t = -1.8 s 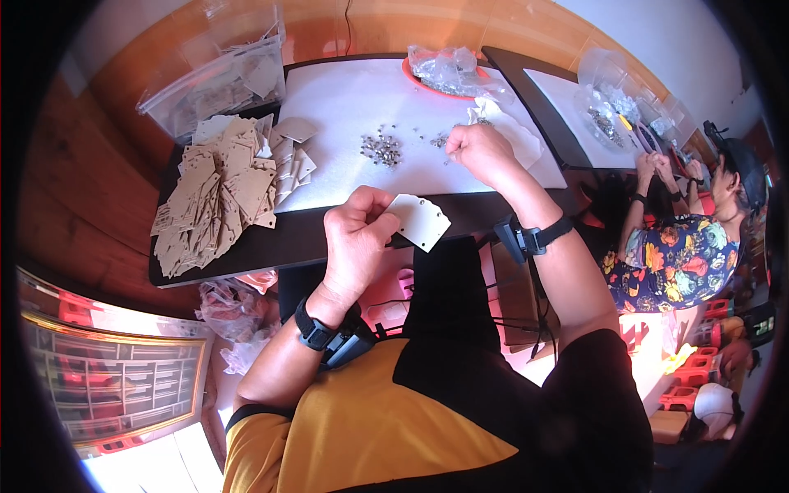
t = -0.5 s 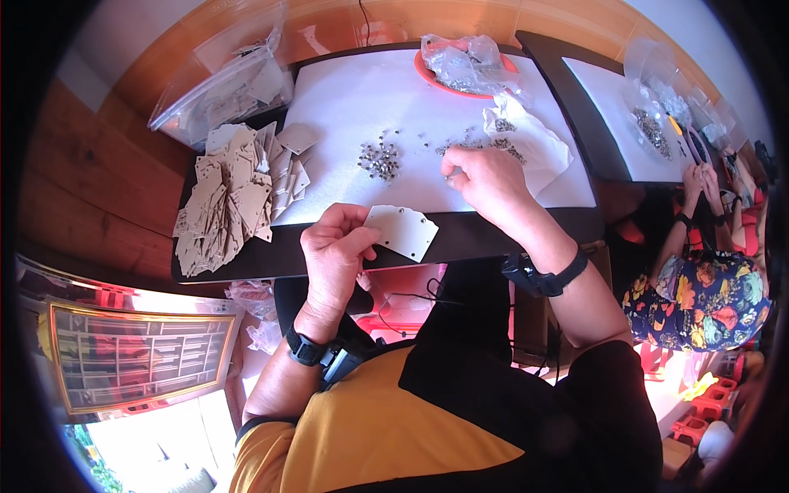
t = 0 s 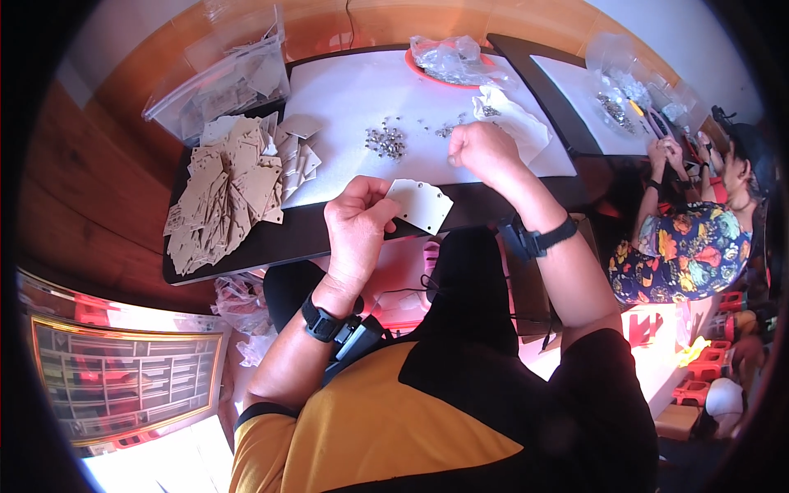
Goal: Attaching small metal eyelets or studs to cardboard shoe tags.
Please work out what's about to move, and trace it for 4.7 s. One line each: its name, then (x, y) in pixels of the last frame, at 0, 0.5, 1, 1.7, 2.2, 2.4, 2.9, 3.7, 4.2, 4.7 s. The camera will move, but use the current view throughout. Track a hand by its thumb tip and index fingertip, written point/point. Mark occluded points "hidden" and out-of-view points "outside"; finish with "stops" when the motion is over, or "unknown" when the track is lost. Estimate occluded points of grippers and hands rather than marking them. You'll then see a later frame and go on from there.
layered white and brown cardboard tag: (420, 205) (418, 205) (419, 205) (420, 200) (412, 206) (414, 204) (411, 203) (402, 207) (408, 200) (415, 200)
left hand: (394, 202)/(393, 193) (394, 202)/(392, 192) (391, 205)/(391, 195) (394, 200)/(392, 190) (395, 198)/(391, 189) (398, 200)/(394, 192) (399, 201)/(395, 192) (383, 190)/(389, 189) (393, 188)/(401, 182) (398, 195)/(395, 172)
right hand: (453, 161)/(455, 155) (456, 147)/(454, 143) (458, 155)/(457, 149) (450, 157)/(448, 152) (403, 183)/(405, 180) (403, 187)/(406, 181) (404, 185)/(409, 179) (402, 185)/(404, 179) (407, 178)/(413, 173) (407, 180)/(402, 168)

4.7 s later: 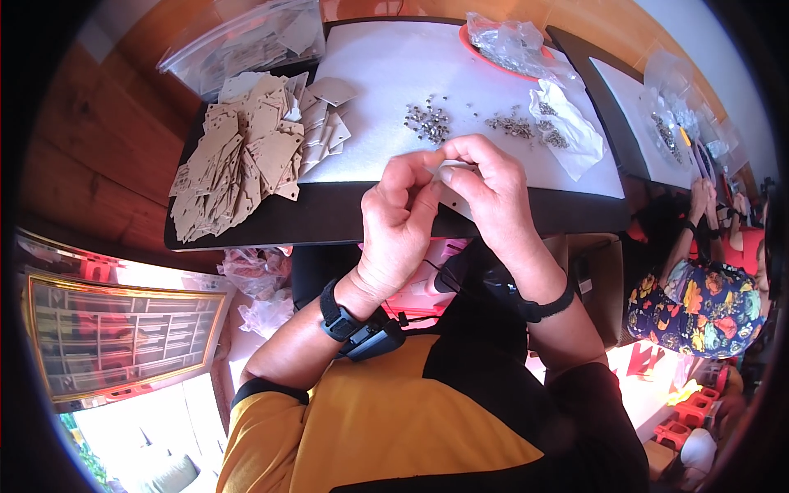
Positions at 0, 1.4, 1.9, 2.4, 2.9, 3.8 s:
layered white and brown cardboard tag: (454, 195) (429, 195) (433, 209) (444, 208) (445, 201) (448, 201)
left hand: (435, 186)/(436, 159) (407, 214)/(414, 173) (427, 237)/(433, 217) (445, 239)/(449, 212) (454, 232)/(456, 212) (444, 234)/(453, 213)
right hand: (448, 171)/(445, 155) (444, 188)/(447, 174) (466, 203)/(466, 190) (480, 218)/(480, 213) (484, 104)/(479, 103) (485, 113)/(480, 113)

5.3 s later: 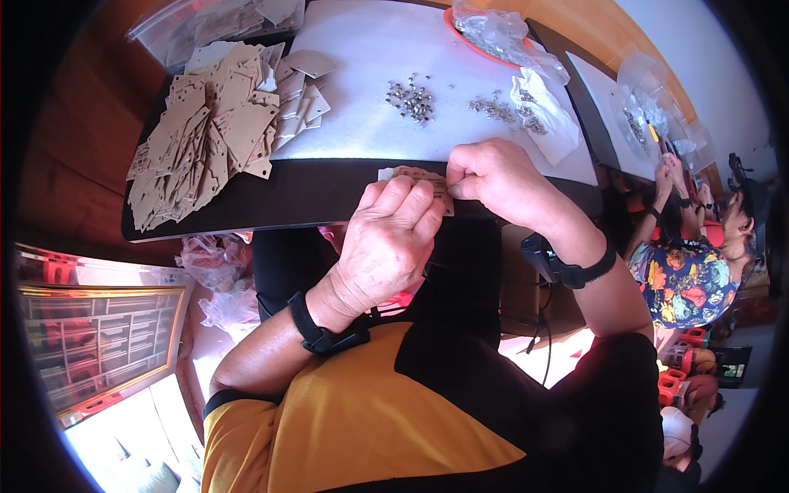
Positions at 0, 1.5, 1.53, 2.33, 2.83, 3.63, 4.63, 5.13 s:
layered white and brown cardboard tag: (422, 184) (424, 195) (423, 195) (427, 194) (430, 196) (430, 196) (427, 195) (433, 205)
left hand: (425, 233)/(442, 205) (414, 241)/(431, 213) (413, 240)/(430, 212) (414, 237)/(431, 210) (413, 244)/(428, 211) (414, 243)/(431, 211) (407, 232)/(426, 209) (413, 244)/(427, 220)
right hand: (455, 189)/(459, 181) (455, 90)/(457, 88) (455, 89)/(457, 88) (438, 176)/(439, 173) (442, 180)/(441, 176) (438, 176)/(439, 171) (433, 96)/(433, 91) (417, 179)/(416, 178)

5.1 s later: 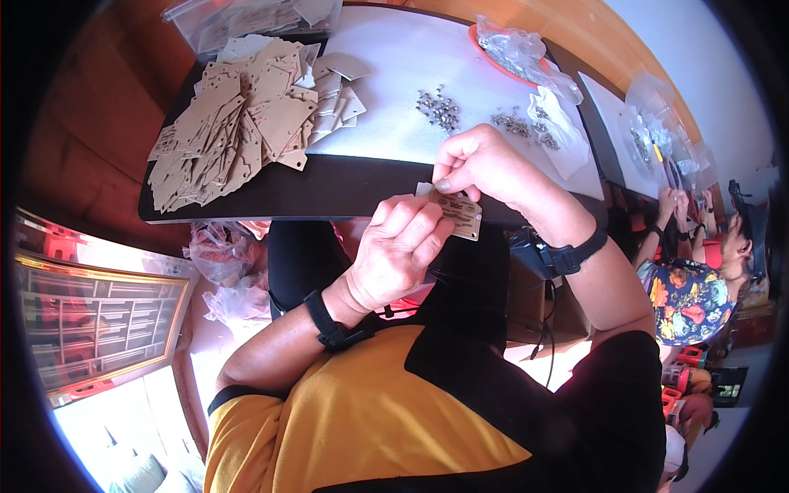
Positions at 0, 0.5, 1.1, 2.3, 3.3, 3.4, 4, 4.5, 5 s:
layered white and brown cardboard tag: (455, 211) (454, 210) (454, 212) (442, 173) hidden hidden hidden hidden hidden
white punched tag card: hidden hidden hidden hidden (389, 42) (407, 56) (420, 176) stops
brown printed cardboard tag: hidden hidden hidden hidden hidden hidden hidden (229, 90) (280, 101)
left hand: (433, 248)/(450, 224) (434, 249)/(450, 223) (433, 250)/(449, 224) (406, 172)/(420, 159) (355, 64)/(388, 36) (358, 76)/(403, 40) (199, 130)/(190, 102) (217, 115)/(213, 77) (228, 105)/(237, 75)
right hand: (440, 185)/(439, 184) (445, 185)/(442, 183) (437, 185)/(440, 183) (475, 169)/(476, 161) (462, 182)/(459, 170) (462, 178)/(456, 165) (440, 176)/(435, 138) (442, 183)/(443, 135) (442, 183)/(443, 138)

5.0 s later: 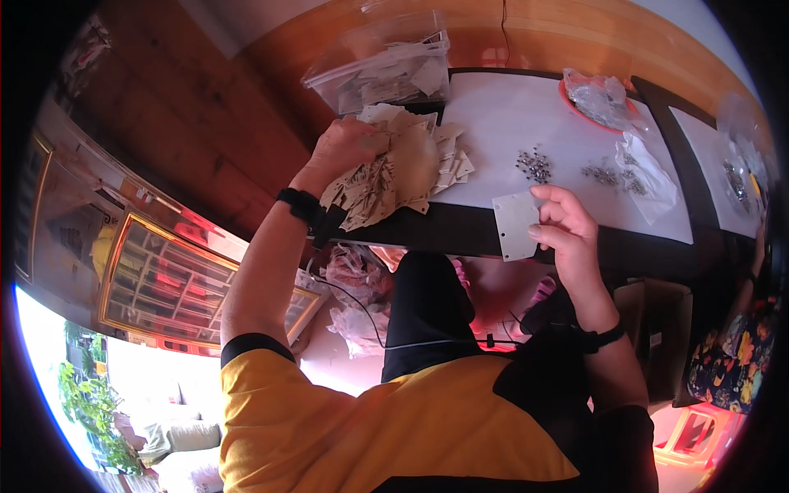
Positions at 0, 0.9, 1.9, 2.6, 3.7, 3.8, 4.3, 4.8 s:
white punched tag card: (517, 224) (507, 216) (531, 221) (540, 221) (545, 229) (545, 227) (544, 231) (547, 234)
brown printed cardboard tag: (411, 157) (499, 258) (529, 231) (536, 230) hidden hidden hidden hidden
left hand: (367, 157)/(373, 133) (497, 228)/(512, 246) (507, 235)/(507, 213) (516, 231)/(524, 198) (538, 242)/(543, 220) stops
right hand: (533, 228)/(534, 190) (529, 222)/(517, 198) (548, 235)/(553, 213) (556, 245)/(560, 224) (565, 222)/(566, 217) (566, 222)/(568, 218) (558, 227)/(557, 215) (563, 230)/(560, 219)

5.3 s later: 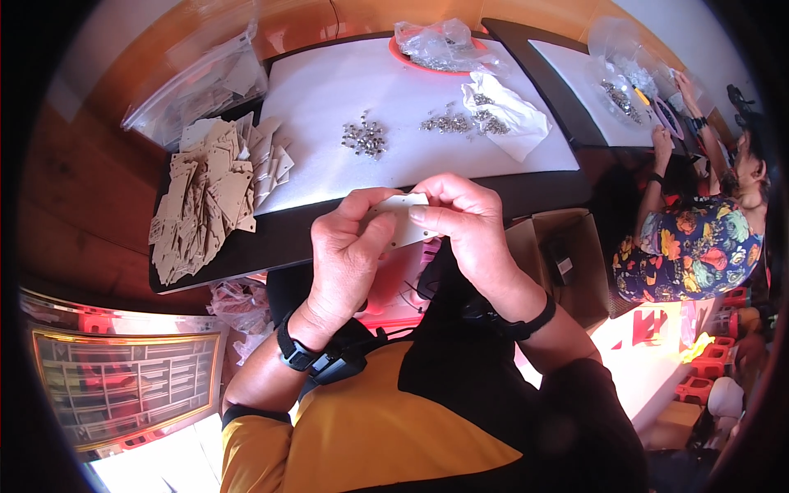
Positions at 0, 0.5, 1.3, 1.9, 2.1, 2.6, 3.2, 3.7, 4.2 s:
white punched tag card: (406, 219) (386, 221) (386, 218) (388, 217) (386, 217) (390, 212) (399, 204) stops
left hand: (386, 216)/(397, 198) (364, 215)/(373, 200) (365, 213)/(374, 198) (366, 213)/(374, 196) (366, 212)/(371, 196) (373, 204)/(379, 190) (389, 199)/(391, 182) stops
right hand: (419, 207)/(417, 198) (486, 134)/(482, 130) (463, 149)/(461, 146) (462, 138)/(461, 134) (460, 139)/(464, 135) (412, 176)/(421, 174) (412, 181)/(414, 180) stops

